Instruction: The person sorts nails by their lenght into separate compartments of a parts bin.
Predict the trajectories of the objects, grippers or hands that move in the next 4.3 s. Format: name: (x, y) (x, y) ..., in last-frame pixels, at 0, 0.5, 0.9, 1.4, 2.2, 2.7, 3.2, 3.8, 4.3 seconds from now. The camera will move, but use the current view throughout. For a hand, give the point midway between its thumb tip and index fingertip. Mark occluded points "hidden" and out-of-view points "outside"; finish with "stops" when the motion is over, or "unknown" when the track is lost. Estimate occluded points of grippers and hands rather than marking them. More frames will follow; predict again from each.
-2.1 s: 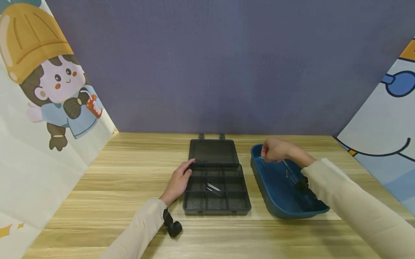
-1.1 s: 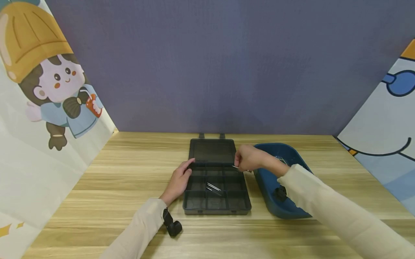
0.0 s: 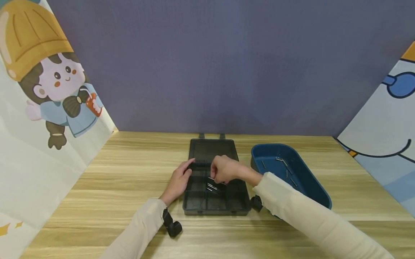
right hand: (216, 181) (216, 183) (221, 179) (246, 172) (272, 167) (283, 164) (284, 168) stops

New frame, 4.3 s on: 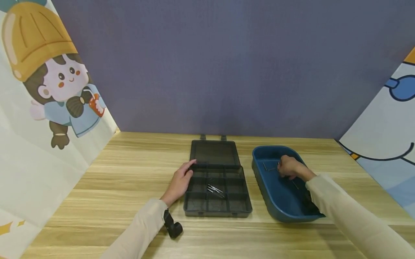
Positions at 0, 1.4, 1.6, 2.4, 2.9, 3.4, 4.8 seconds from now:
long silver nail: hidden (275, 171) (276, 169) (273, 165) (267, 165) (260, 166) (221, 178)
right hand: (285, 173) (282, 176) (283, 174) (279, 168) (272, 169) (266, 170) (226, 182)

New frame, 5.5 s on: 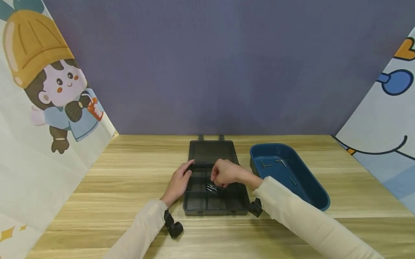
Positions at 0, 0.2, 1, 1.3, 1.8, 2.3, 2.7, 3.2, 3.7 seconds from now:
left hand: (193, 166) (193, 166) (193, 165) (193, 164) (193, 164) (193, 164) (193, 164) (194, 159) (196, 156)
right hand: (217, 185) (217, 184) (229, 177) (240, 172) (258, 169) (277, 173) (285, 172) (286, 164) (284, 164)

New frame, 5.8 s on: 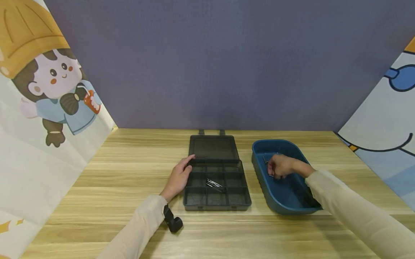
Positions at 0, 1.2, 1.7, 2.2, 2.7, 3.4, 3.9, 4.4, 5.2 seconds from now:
short silver nail: (271, 176) (273, 168) (268, 165) (258, 168) (247, 167) (235, 172) (231, 176) (230, 178) hidden
right hand: (278, 178) (282, 170) (274, 168) (265, 170) (253, 169) (240, 175) (237, 177) (235, 178) (255, 169)

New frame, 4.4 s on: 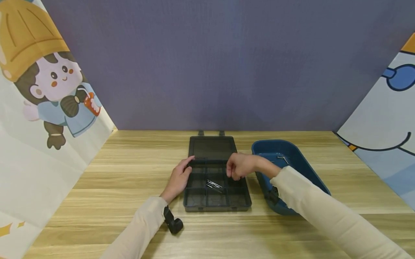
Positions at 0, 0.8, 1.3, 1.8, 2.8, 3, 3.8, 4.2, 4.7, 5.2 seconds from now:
right hand: (235, 178) (255, 169) (269, 162) (277, 159) (278, 158) (278, 160) (279, 169) (278, 170) (278, 168) (280, 166)

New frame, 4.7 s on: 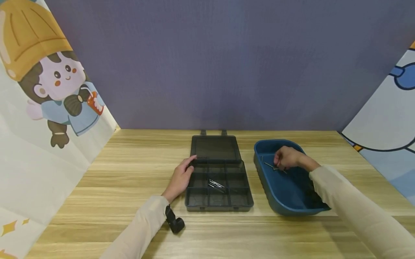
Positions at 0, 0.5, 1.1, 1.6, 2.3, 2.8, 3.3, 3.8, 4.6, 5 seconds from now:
short silver nail: (277, 166) (278, 164) (277, 161) (270, 160) (254, 163) (240, 168) (233, 174) (233, 174) (235, 187) (235, 187)
right hand: (281, 168) (282, 166) (282, 165) (276, 162) (260, 165) (245, 169) (239, 175) (239, 174) (259, 165) (269, 164)

